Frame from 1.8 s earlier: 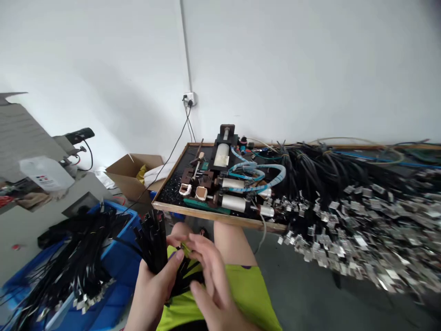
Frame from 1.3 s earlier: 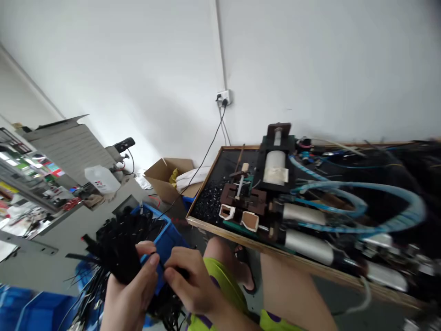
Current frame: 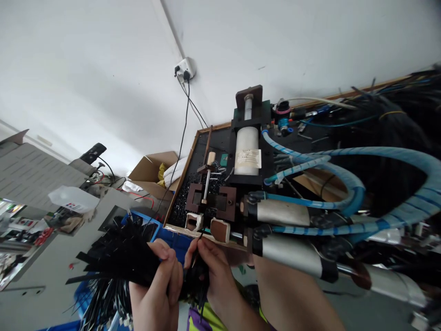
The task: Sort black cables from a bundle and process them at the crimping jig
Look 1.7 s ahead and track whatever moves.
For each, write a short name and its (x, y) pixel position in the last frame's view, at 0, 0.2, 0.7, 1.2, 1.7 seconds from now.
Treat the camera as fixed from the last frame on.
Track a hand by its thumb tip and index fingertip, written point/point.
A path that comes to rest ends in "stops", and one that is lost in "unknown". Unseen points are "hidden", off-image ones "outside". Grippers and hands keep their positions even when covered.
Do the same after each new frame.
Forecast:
bundle of black cables: (138, 261) (142, 262) (140, 259) (140, 260) (131, 279)
left hand: (178, 250)/(164, 260) (178, 248)/(169, 261) (179, 248)/(170, 261) (179, 249)/(170, 261) (169, 267)/(161, 280)
right hand: (196, 237)/(188, 255) (198, 237)/(191, 254) (197, 237)/(191, 255) (196, 236)/(191, 255) (181, 261)/(179, 279)

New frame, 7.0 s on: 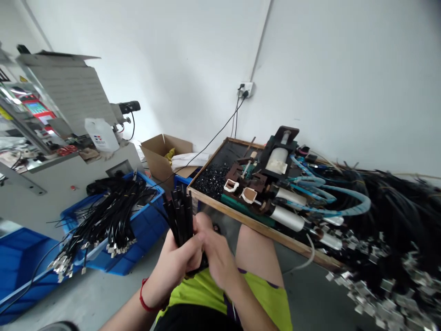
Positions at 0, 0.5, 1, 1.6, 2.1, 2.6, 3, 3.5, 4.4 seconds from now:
bundle of black cables: (181, 221) (170, 170) (184, 193) (203, 191) (211, 199) (210, 194) (210, 191) stops
left hand: (205, 227)/(194, 231) (204, 195)/(198, 188) (193, 205)/(190, 211) (212, 201)/(216, 209) (225, 210)/(219, 215) unknown

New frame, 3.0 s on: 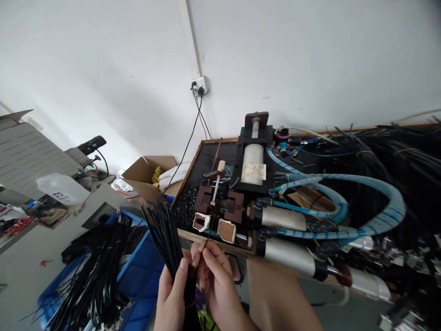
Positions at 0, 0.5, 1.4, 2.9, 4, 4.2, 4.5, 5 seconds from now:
bundle of black cables: (170, 245) (167, 245) (166, 246) (161, 272) (160, 253) (156, 247) (161, 241) (165, 241)
left hand: (188, 255)/(189, 254) (185, 257)/(191, 264) (184, 255)/(190, 264) (180, 291)/(188, 314) (182, 263)/(181, 259) (176, 257)/(177, 254) (177, 247)/(184, 250) (183, 250)/(186, 249)
right hand: (202, 245)/(198, 256) (200, 246)/(197, 262) (198, 243)/(197, 257) (186, 250)/(188, 269) (189, 267)/(183, 272) (190, 260)/(185, 266) (200, 245)/(194, 258) (201, 244)/(199, 261)

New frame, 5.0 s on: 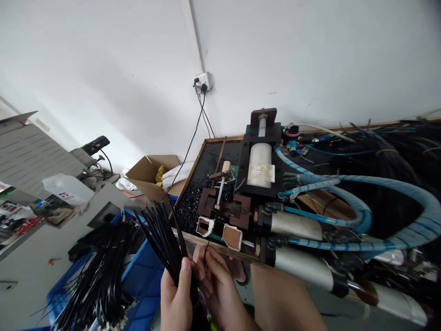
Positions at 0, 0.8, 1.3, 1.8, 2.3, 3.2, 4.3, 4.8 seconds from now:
bundle of black cables: (167, 246) (171, 249) (171, 250) (167, 251) (171, 246) (170, 251) (161, 286) (183, 262)
left hand: (185, 257)/(189, 254) (189, 261)/(188, 252) (187, 262)/(190, 259) (187, 263)/(193, 269) (190, 260)/(194, 262) (189, 262)/(195, 268) (182, 317)/outside (201, 291)/(196, 279)

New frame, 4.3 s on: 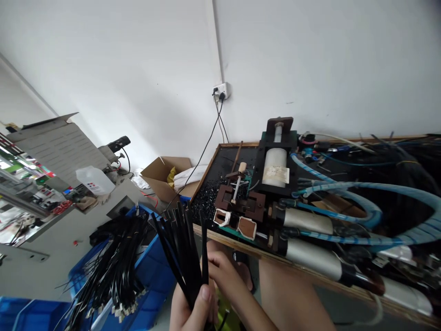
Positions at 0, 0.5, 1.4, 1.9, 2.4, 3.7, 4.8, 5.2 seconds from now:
bundle of black cables: (186, 259) (202, 247) (188, 239) (188, 239) (189, 238) (183, 252) (197, 239) (201, 233)
left hand: (206, 282)/(211, 309) (220, 269)/(213, 264) (209, 246)/(211, 258) (210, 247)/(212, 258) (211, 247)/(213, 258) (202, 266)/(211, 294) (216, 252)/(214, 247) (224, 245)/(222, 243)

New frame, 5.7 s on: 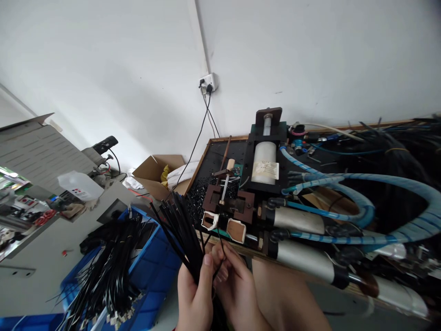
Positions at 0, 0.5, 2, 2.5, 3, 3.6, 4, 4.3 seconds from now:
bundle of black cables: (187, 239) (185, 239) (195, 250) (182, 247) (179, 248) (176, 255) (179, 271) (182, 265)
left hand: (211, 253)/(214, 252) (208, 253)/(211, 249) (211, 265)/(211, 258) (205, 260)/(209, 258) (200, 261)/(209, 263) (196, 268)/(206, 280) (195, 291)/(211, 304) (201, 281)/(204, 278)
right hand: (224, 244)/(223, 256) (220, 248)/(218, 247) (215, 250)/(210, 258) (213, 246)/(214, 253) (213, 244)/(213, 255) (210, 246)/(210, 260) (191, 256)/(206, 274) (203, 270)/(200, 263)

